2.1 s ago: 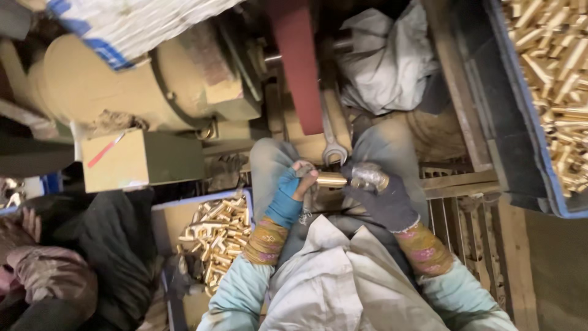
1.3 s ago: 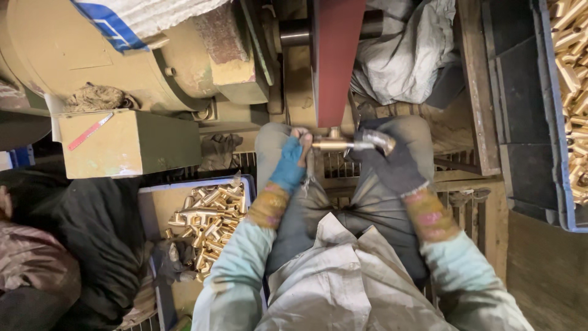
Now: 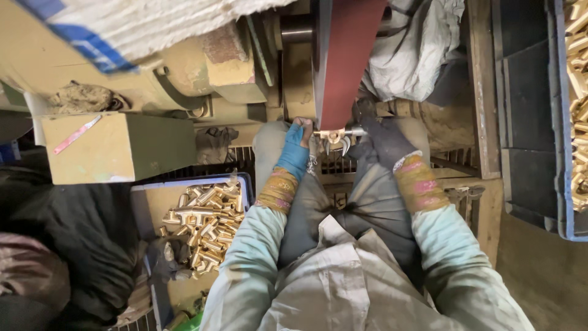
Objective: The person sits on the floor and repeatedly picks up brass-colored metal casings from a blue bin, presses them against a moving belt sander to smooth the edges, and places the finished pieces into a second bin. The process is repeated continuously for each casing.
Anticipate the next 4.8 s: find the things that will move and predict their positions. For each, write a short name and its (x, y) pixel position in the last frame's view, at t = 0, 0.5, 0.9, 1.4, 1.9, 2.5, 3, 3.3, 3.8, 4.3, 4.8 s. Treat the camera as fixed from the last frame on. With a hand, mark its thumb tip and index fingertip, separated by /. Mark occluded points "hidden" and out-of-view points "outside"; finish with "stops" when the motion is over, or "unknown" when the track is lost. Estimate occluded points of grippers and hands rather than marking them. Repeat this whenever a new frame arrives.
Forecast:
brass tee fitting: (333, 134) (329, 131) (327, 136) (327, 130) (322, 135) (324, 146) (321, 140) (314, 131) (307, 155) (332, 186) (336, 140)
bent metal holder tool: (360, 129) (370, 124) (363, 121) (366, 119) (359, 118) (365, 150) (337, 156) (330, 139) (325, 182) (347, 216) (378, 140)
small grey metal holder tool: (312, 149) (307, 146) (308, 148) (306, 145) (305, 149) (305, 151) (311, 147) (309, 137) (297, 156) (316, 183) (313, 155)
left hand: (311, 120)/(310, 127) (307, 125)/(308, 128) (304, 124)/(305, 129) (305, 122)/(305, 128) (299, 125)/(299, 130) (307, 135)/(303, 131) (311, 121)/(314, 127) (308, 114)/(314, 122) (293, 126)/(301, 126) (321, 155)/(329, 152) (314, 135)/(315, 136)
right hand: (366, 121)/(365, 137) (358, 135)/(352, 129) (355, 123)/(350, 129) (355, 128)/(348, 123) (347, 127)/(343, 124) (350, 167)/(346, 150) (323, 167)/(329, 176) (312, 144)/(313, 151) (309, 209)/(312, 183) (326, 247)/(327, 206) (367, 148)/(363, 136)

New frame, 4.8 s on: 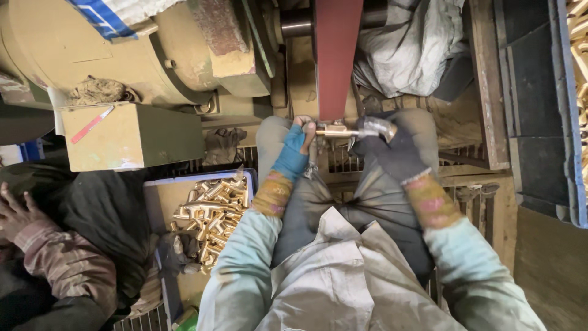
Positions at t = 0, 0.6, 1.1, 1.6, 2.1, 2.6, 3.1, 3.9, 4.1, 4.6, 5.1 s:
brass tee fitting: (335, 131) (332, 126) (331, 126) (326, 126) (324, 137) (316, 120) (305, 141) (323, 167) (324, 168) (331, 141) (331, 123)
bent metal holder tool: (376, 129) (367, 114) (366, 115) (358, 115) (342, 154) (327, 125) (323, 167) (337, 197) (337, 197) (371, 142) (368, 115)
small grey metal holder tool: (313, 146) (314, 141) (308, 141) (305, 140) (311, 142) (310, 126) (296, 143) (311, 165) (311, 165) (308, 155) (314, 140)
left hand: (314, 126)/(314, 127) (310, 119)/(311, 123) (306, 119)/(308, 122) (300, 117)/(304, 122) (312, 119)/(314, 121) (313, 107)/(315, 108) (287, 117)/(292, 116) (312, 134)/(323, 128) (311, 135)/(323, 130) (310, 132)/(311, 133) (310, 114)/(312, 120)
right hand: (365, 137)/(361, 125) (359, 123)/(355, 127) (359, 124)/(353, 122) (354, 115)/(350, 121) (330, 171)/(324, 163) (309, 129)/(309, 139) (309, 193)/(311, 166) (312, 222)/(321, 180) (314, 222)/(322, 180) (362, 154)/(359, 139) (360, 123)/(361, 122)

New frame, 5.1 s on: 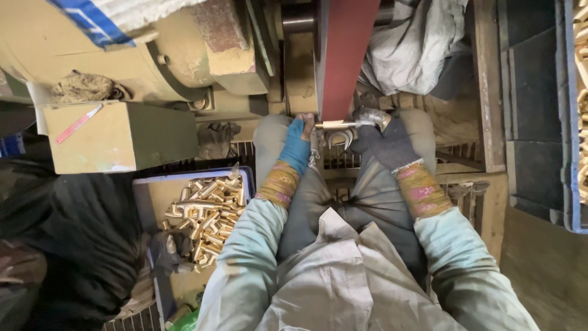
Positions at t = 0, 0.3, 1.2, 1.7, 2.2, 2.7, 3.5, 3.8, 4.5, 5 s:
brass tee fitting: (333, 124) (335, 128) (334, 128) (335, 126) (327, 130) (326, 140) (309, 122) (318, 154) (324, 149) (332, 123)
bent metal holder tool: (371, 118) (370, 118) (372, 122) (372, 117) (362, 116) (351, 157) (325, 143) (335, 181) (358, 169) (370, 115)
small grey metal holder tool: (314, 141) (314, 143) (312, 142) (311, 140) (305, 143) (310, 143) (301, 128) (307, 153) (304, 149) (312, 139)
left hand: (311, 114)/(312, 120) (311, 117)/(313, 122) (309, 117)/(311, 123) (309, 115)/(312, 120) (302, 117)/(304, 122) (313, 120)/(315, 123) (294, 103)/(301, 104) (305, 121)/(312, 118) (309, 128)/(311, 124) (311, 113)/(311, 121)
right hand: (364, 126)/(364, 125) (363, 124)/(358, 128) (358, 129)/(355, 125) (361, 127)/(356, 126) (353, 122)/(350, 128) (343, 173)/(339, 173) (309, 163)/(309, 156) (316, 207)/(321, 183) (341, 190)/(346, 167) (362, 125)/(360, 118)

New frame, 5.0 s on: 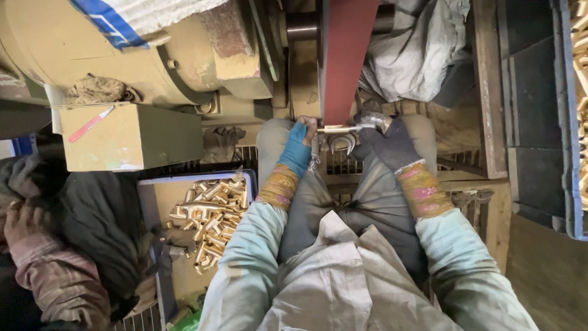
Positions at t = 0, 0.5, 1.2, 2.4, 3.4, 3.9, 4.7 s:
brass tee fitting: (334, 129) (331, 130) (312, 165) hidden hidden hidden hidden
brass tee fitting: hidden hidden hidden hidden (388, 166) (344, 174) (331, 124)
bent metal holder tool: (371, 120) (371, 124) (337, 169) outside (428, 167) (366, 182) hidden
small grey metal holder tool: (315, 144) (309, 146) (287, 166) (241, 159) (363, 165) (319, 163) (321, 125)
left hand: (314, 119)/(314, 126) (308, 123)/(310, 128) (300, 156)/(298, 149) (239, 155)/(239, 140) (381, 170)/(374, 153) (331, 158)/(328, 152) (326, 112)/(329, 117)
right hand: (364, 130)/(362, 123) (358, 133)/(354, 129) (326, 187)/(326, 180) (580, 131)/outside (407, 181)/(402, 160) (347, 199)/(353, 187) (334, 130)/(328, 139)

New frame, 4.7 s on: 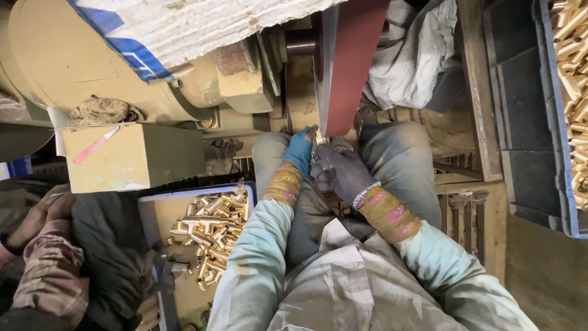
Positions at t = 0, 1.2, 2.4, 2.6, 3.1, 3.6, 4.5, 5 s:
brass tee fitting: (321, 139) (332, 195) (340, 202) (337, 206) (343, 206) (349, 203) (355, 209) (343, 204)
bent metal holder tool: hidden (347, 223) (357, 231) (356, 235) (362, 234) (366, 235) (368, 239) (374, 228)
small grey metal holder tool: (311, 138) (316, 197) (321, 203) (317, 198) (323, 203) (329, 208) (337, 208) (316, 198)
left hand: (316, 126)/(320, 130) (325, 170)/(333, 164) (337, 215)/(336, 177) (332, 198)/(332, 169) (343, 211)/(338, 178) (351, 221)/(345, 184) (349, 191)/(358, 173) (331, 182)/(332, 174)
right hand: (323, 148)/(317, 156) (327, 251)/(328, 229) (333, 257)/(334, 222) (332, 261)/(332, 231) (336, 258)/(339, 225) (340, 259)/(342, 225) (342, 263)/(349, 236) (355, 249)/(355, 224)

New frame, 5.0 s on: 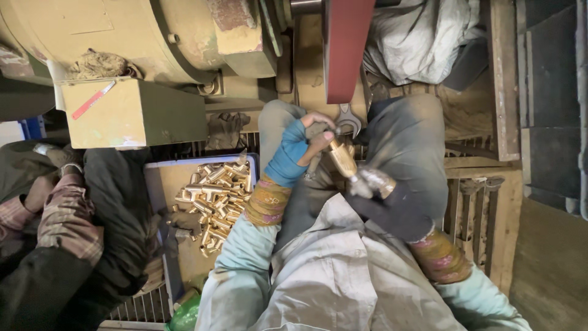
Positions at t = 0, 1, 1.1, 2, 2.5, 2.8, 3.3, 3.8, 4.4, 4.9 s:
brass tee fitting: (343, 158) (339, 113) (340, 110) (339, 108) (340, 111) (340, 112) (336, 128) (326, 116) (314, 102) (331, 143)
bent metal holder tool: (373, 183) (378, 107) (379, 103) (377, 98) (374, 96) (373, 97) (371, 138) (341, 132) (327, 115) (346, 172)
small grey metal holder tool: (315, 152) (315, 131) (317, 128) (318, 126) (319, 128) (318, 128) (314, 131) (318, 126) (308, 112) (317, 143)
left hand: (331, 134)/(333, 127) (319, 108)/(316, 111) (319, 105)/(316, 110) (318, 101)/(316, 107) (317, 100)/(317, 106) (317, 101)/(316, 106) (319, 112)/(319, 110) (319, 103)/(323, 106) (309, 88)/(314, 88) (321, 116)/(327, 110)
right hand: (353, 203)/(354, 179) (366, 118)/(363, 107) (367, 113)/(361, 103) (365, 106)/(360, 101) (364, 98)/(358, 103) (367, 97)/(359, 106) (357, 153)/(352, 138) (327, 142)/(328, 149) (310, 124)/(310, 125) (321, 198)/(325, 163)

